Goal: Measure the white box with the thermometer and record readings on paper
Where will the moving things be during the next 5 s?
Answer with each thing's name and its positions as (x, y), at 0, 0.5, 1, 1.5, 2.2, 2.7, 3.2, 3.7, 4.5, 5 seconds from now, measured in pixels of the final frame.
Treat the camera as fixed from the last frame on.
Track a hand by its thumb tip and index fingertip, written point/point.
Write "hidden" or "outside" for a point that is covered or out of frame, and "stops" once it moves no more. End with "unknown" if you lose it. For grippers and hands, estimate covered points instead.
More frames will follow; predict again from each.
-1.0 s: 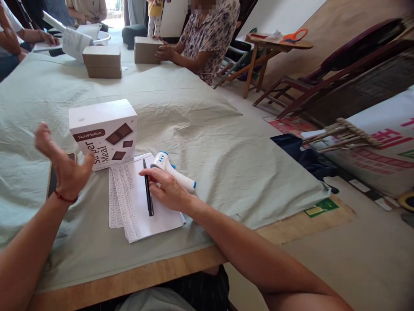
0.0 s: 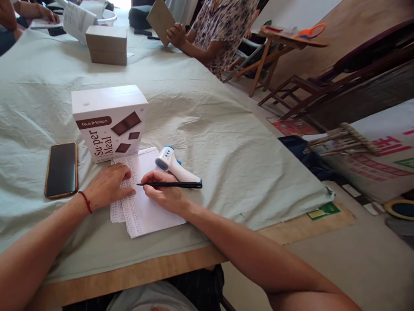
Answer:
black pen: (170, 184) (165, 188) (164, 188) (165, 189) (166, 187) (166, 187) (166, 188) (167, 187) (156, 188) (143, 194)
left hand: (132, 191)/(128, 181) (133, 191)/(128, 182) (133, 190)/(128, 182) (133, 190)/(128, 182) (132, 190)/(128, 182) (133, 190)/(127, 182) (132, 190)/(128, 182) (133, 190)/(128, 182) (117, 166)/(107, 168) (108, 148)/(90, 130)
right hand: (145, 187)/(143, 185) (141, 187)/(143, 189) (141, 188)/(143, 190) (141, 187)/(144, 189) (143, 187)/(146, 189) (144, 186)/(146, 188) (144, 187)/(147, 189) (145, 185)/(147, 187) (158, 175)/(138, 171) (152, 182)/(141, 180)

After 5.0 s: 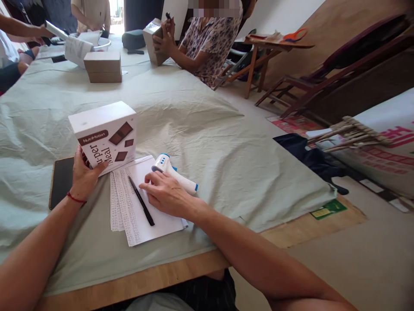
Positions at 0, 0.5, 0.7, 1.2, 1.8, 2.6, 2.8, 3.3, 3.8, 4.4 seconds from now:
white Super Meal box: (104, 137) (117, 144) (120, 145) (120, 145) (119, 145) (118, 144) (116, 144) (101, 139) stops
white and blue infrared thermometer: (175, 175) (168, 169) (171, 162) (148, 180) (146, 180) (150, 181) (162, 171) (167, 167) (158, 169) (161, 170)
left hand: (107, 161)/(91, 146) (111, 159)/(108, 151) (116, 161)/(109, 153) (120, 165)/(112, 159) (121, 166)/(113, 158) (121, 166)/(109, 158) (117, 163)/(106, 156) (107, 158)/(94, 148) (98, 158)/(69, 136) (136, 212)/(131, 173)
right hand: (150, 190)/(140, 189) (166, 179)/(169, 169) (170, 169)/(172, 168) (141, 187)/(144, 186) (138, 185)/(139, 184) (141, 184)/(142, 182) (152, 173)/(153, 171) (157, 169)/(157, 165) (150, 173)/(154, 174) (159, 176)/(164, 170)

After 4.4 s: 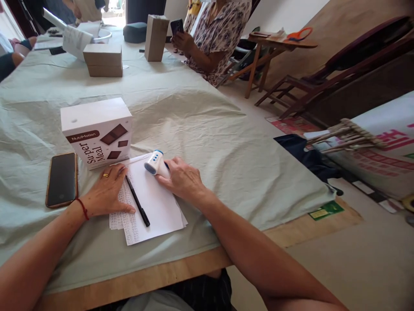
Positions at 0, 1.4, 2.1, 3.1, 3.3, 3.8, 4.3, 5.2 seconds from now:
black pen: (137, 200) (159, 183) (165, 195) stops
right hand: (159, 174)/(164, 168) (145, 177)/(138, 179) (141, 194)/(144, 197) stops

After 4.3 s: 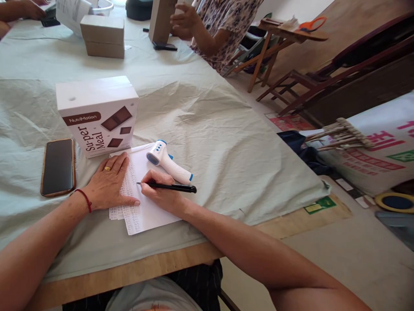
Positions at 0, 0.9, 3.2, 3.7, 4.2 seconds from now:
black pen: (166, 187) (167, 186) (154, 194) stops
right hand: (143, 185)/(148, 187) (145, 185)/(148, 187) (139, 193)/(136, 179) (138, 194)/(135, 176) (137, 194)/(136, 176)

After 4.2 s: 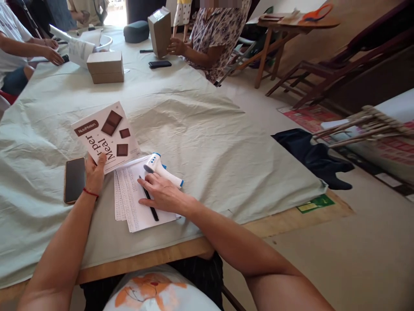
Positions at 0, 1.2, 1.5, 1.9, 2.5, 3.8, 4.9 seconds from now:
white Super Meal box: hidden (115, 142) (116, 142) (115, 142) (114, 144) (107, 137) (107, 137)
white and blue infrared thermometer: (163, 171) (138, 172) (137, 173) (138, 174) (156, 166) (164, 168) (164, 168)
black pen: (149, 199) (149, 199) (149, 199) (149, 199) (149, 199) (143, 196) (150, 183)
right hand: (141, 200)/(139, 184) (134, 177)/(138, 180) (133, 178)/(136, 181) (133, 178)/(136, 181) (149, 169)/(149, 168) (140, 194)/(138, 187) (135, 179)/(135, 178)

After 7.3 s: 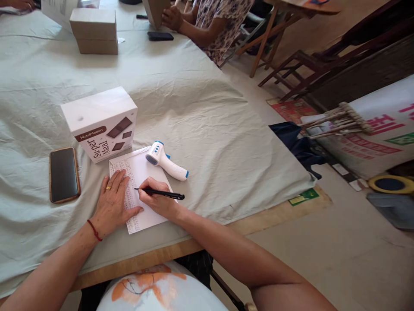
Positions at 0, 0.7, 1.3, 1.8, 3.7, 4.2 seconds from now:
black pen: (159, 193) (160, 192) (162, 191) (161, 191) (148, 195) (147, 194)
left hand: (138, 206)/(131, 179) (138, 206)/(130, 179) (138, 206)/(131, 179) (139, 206)/(131, 179) (104, 163)/(78, 149) (106, 152)/(89, 142)
right hand: (142, 190)/(142, 195) (142, 190)/(143, 194) (143, 189)/(145, 193) (143, 189)/(145, 193) (146, 189)/(133, 182) (139, 203)/(134, 183)

